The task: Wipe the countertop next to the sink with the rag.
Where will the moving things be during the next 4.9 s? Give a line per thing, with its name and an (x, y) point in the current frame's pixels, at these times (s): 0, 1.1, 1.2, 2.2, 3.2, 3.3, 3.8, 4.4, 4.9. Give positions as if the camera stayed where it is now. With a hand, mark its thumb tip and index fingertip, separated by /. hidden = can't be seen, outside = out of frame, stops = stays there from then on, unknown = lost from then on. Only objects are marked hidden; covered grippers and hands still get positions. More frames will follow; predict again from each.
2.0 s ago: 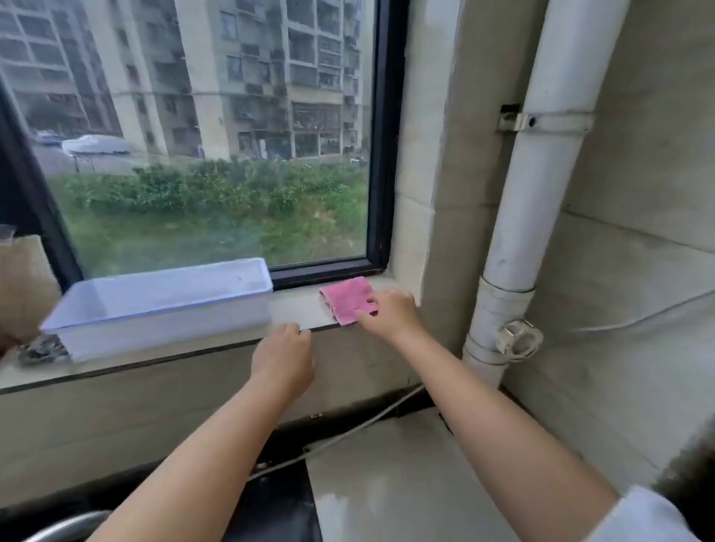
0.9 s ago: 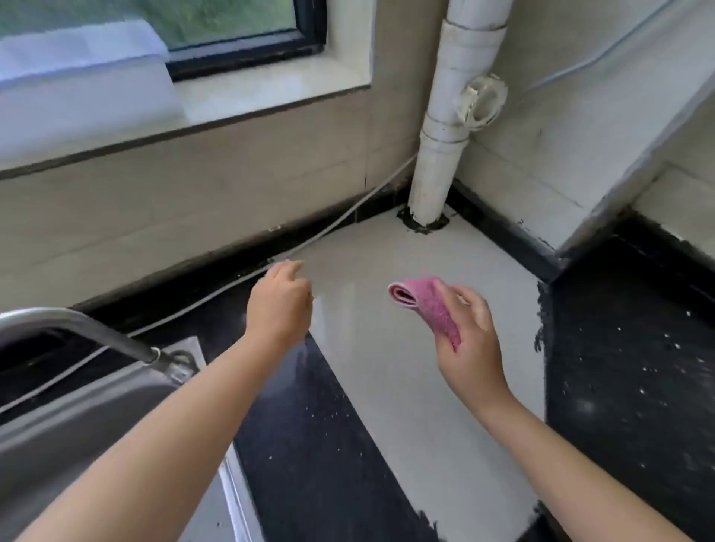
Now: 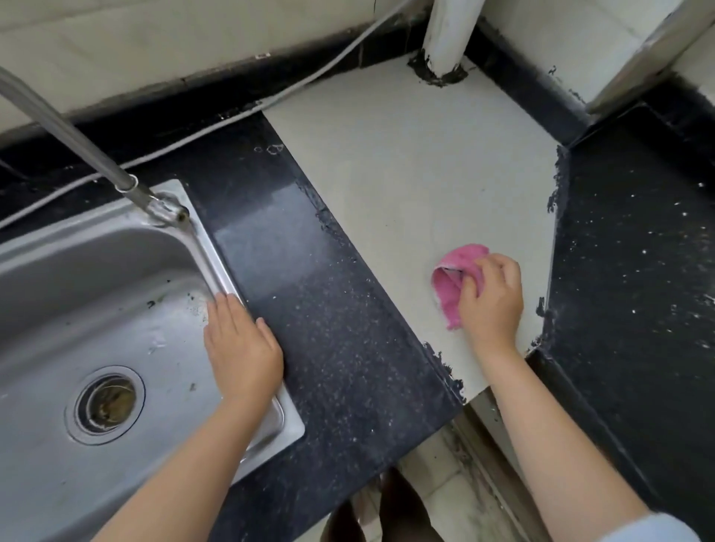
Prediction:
pink rag: (457, 282) (343, 368) (402, 296) (252, 301) (375, 200) (293, 211) (366, 198) (325, 225) (402, 222)
left hand: (255, 321)/(229, 297) (246, 318)/(228, 294) (246, 318)/(224, 291) (235, 296)/(218, 270) (229, 263)/(226, 256) (227, 267)/(224, 255) stops
right hand: (470, 276)/(470, 267) (363, 386)/(337, 365) (412, 314)/(396, 293) (266, 318)/(249, 302) (375, 212)/(368, 194) (301, 228)/(289, 210) (368, 212)/(359, 193) (332, 244)/(323, 222) (400, 238)/(398, 214)

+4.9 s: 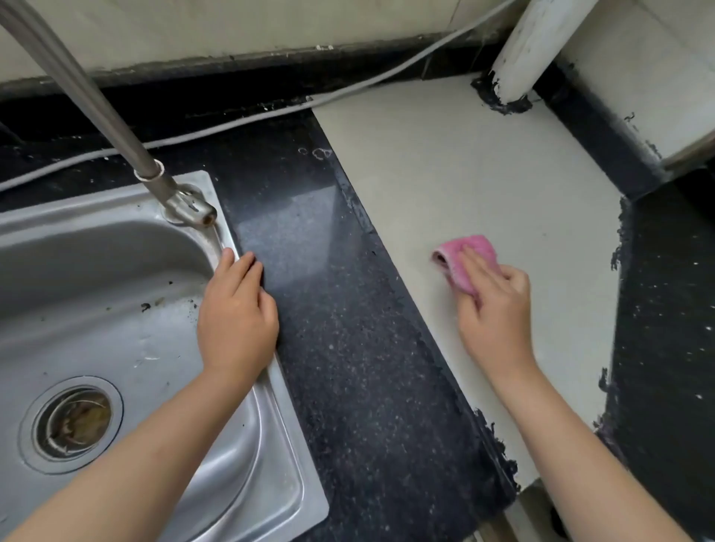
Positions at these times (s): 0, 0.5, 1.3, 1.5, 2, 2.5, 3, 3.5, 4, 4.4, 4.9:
pink rag: (465, 262) (499, 257) (367, 431) (474, 350) (475, 397) (499, 382) (637, 332) (685, 329) (684, 330) (623, 303) (482, 286)
left hand: (255, 287)/(252, 267) (296, 330)/(289, 313) (319, 347)/(312, 321) (324, 346)/(312, 320) (398, 350)/(372, 319) (462, 300)/(444, 279) (475, 304)/(447, 277) (481, 304)/(448, 275) (474, 303)/(441, 284) (470, 303)/(445, 282) (433, 286)/(408, 260)
right hand: (463, 280)/(459, 250) (493, 271)/(492, 244) (378, 464)/(356, 425) (477, 371)/(464, 338) (486, 427)/(470, 387) (516, 408)/(490, 369) (642, 351)/(633, 324) (683, 345)/(671, 332) (679, 340)/(669, 325) (637, 323)/(614, 300) (501, 312)/(470, 282)

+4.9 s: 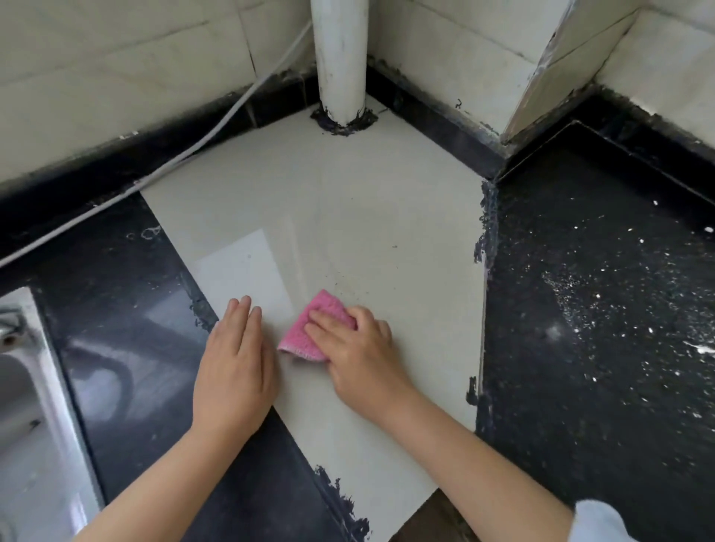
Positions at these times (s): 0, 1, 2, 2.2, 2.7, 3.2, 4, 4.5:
pink rag: (315, 326) (476, 254) (495, 247) (446, 266) (471, 259) (552, 240) (480, 259) (478, 238)
left hand: (260, 341)/(246, 317) (251, 338)/(241, 319) (271, 320)/(264, 319) (332, 299)/(321, 291) (354, 300)/(340, 285) (354, 301)/(339, 287) (355, 299)/(340, 281) (353, 300)/(338, 288)
right hand: (334, 351)/(309, 323) (472, 270)/(473, 242) (491, 263)/(489, 247) (447, 288)/(436, 259) (475, 286)/(466, 260) (558, 250)/(546, 241) (497, 277)/(470, 251) (484, 255)/(474, 224)

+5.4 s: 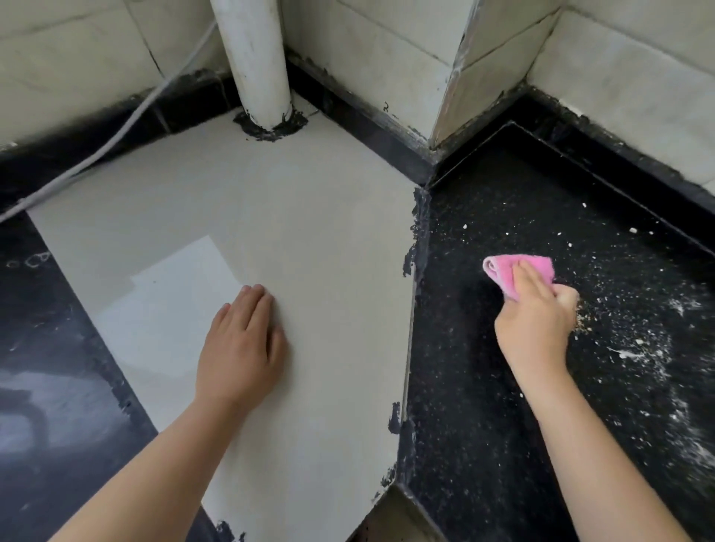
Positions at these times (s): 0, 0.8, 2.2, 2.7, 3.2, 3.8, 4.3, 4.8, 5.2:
pink rag: (518, 273) (81, 299) (213, 278) (163, 291) (93, 358) outside (75, 219) (291, 207) (287, 226)
left hand: (270, 323)/(266, 311) outside outside outside outside outside outside/(7, 352) (87, 268)/(92, 257) (86, 260)/(87, 250)
right hand: (523, 298)/(517, 266) (109, 320)/(82, 299) (222, 300)/(215, 265) (175, 314)/(165, 282) (102, 387)/(98, 351) outside (87, 231)/(66, 206) (288, 223)/(292, 203) (289, 245)/(287, 225)

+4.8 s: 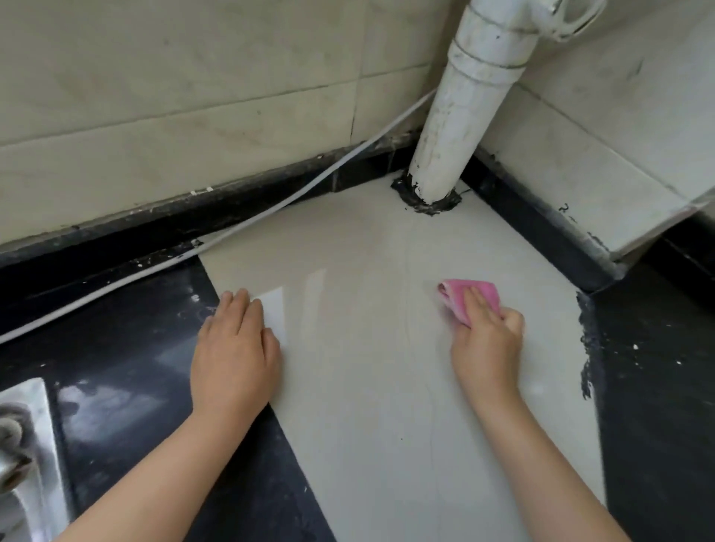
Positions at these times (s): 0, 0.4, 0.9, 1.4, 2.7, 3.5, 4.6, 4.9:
pink rag: (468, 298) (458, 316) (390, 385) (425, 353) (354, 209) (449, 239) (545, 263) (597, 322)
left hand: (254, 330)/(252, 313) (264, 326)/(248, 305) (258, 327)/(248, 304) (255, 323)/(244, 307) (213, 336)/(203, 312) (345, 299)/(329, 286) (369, 281)/(340, 274) (384, 292)/(355, 284)
right hand: (468, 318)/(463, 292) (464, 341)/(452, 312) (407, 417)/(382, 371) (438, 385)/(416, 345) (366, 227)/(353, 209) (457, 257)/(444, 229) (546, 281)/(542, 267) (596, 340)/(585, 317)

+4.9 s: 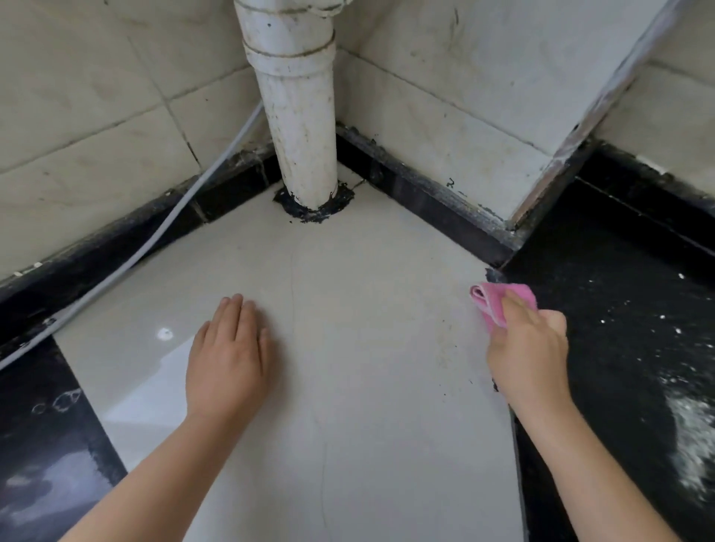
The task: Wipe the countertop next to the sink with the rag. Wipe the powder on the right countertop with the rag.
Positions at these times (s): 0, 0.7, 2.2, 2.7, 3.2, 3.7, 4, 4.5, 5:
pink rag: (503, 303) (560, 315) (308, 354) (489, 417) (591, 399) (540, 453) (509, 357) (514, 505) (578, 504)
left hand: (259, 328)/(243, 320) (288, 354)/(274, 348) (262, 434)/(257, 409) (263, 435)/(260, 410) (294, 436)/(270, 427) (430, 437)/(395, 398) (439, 440)/(395, 391) stops
right hand: (504, 323)/(491, 299) (561, 334)/(554, 310) (323, 372)/(305, 340) (496, 455)/(479, 413) (601, 446)/(581, 404) (570, 466)/(527, 449) (537, 373)/(499, 349) outside/(499, 499) outside/(564, 485)

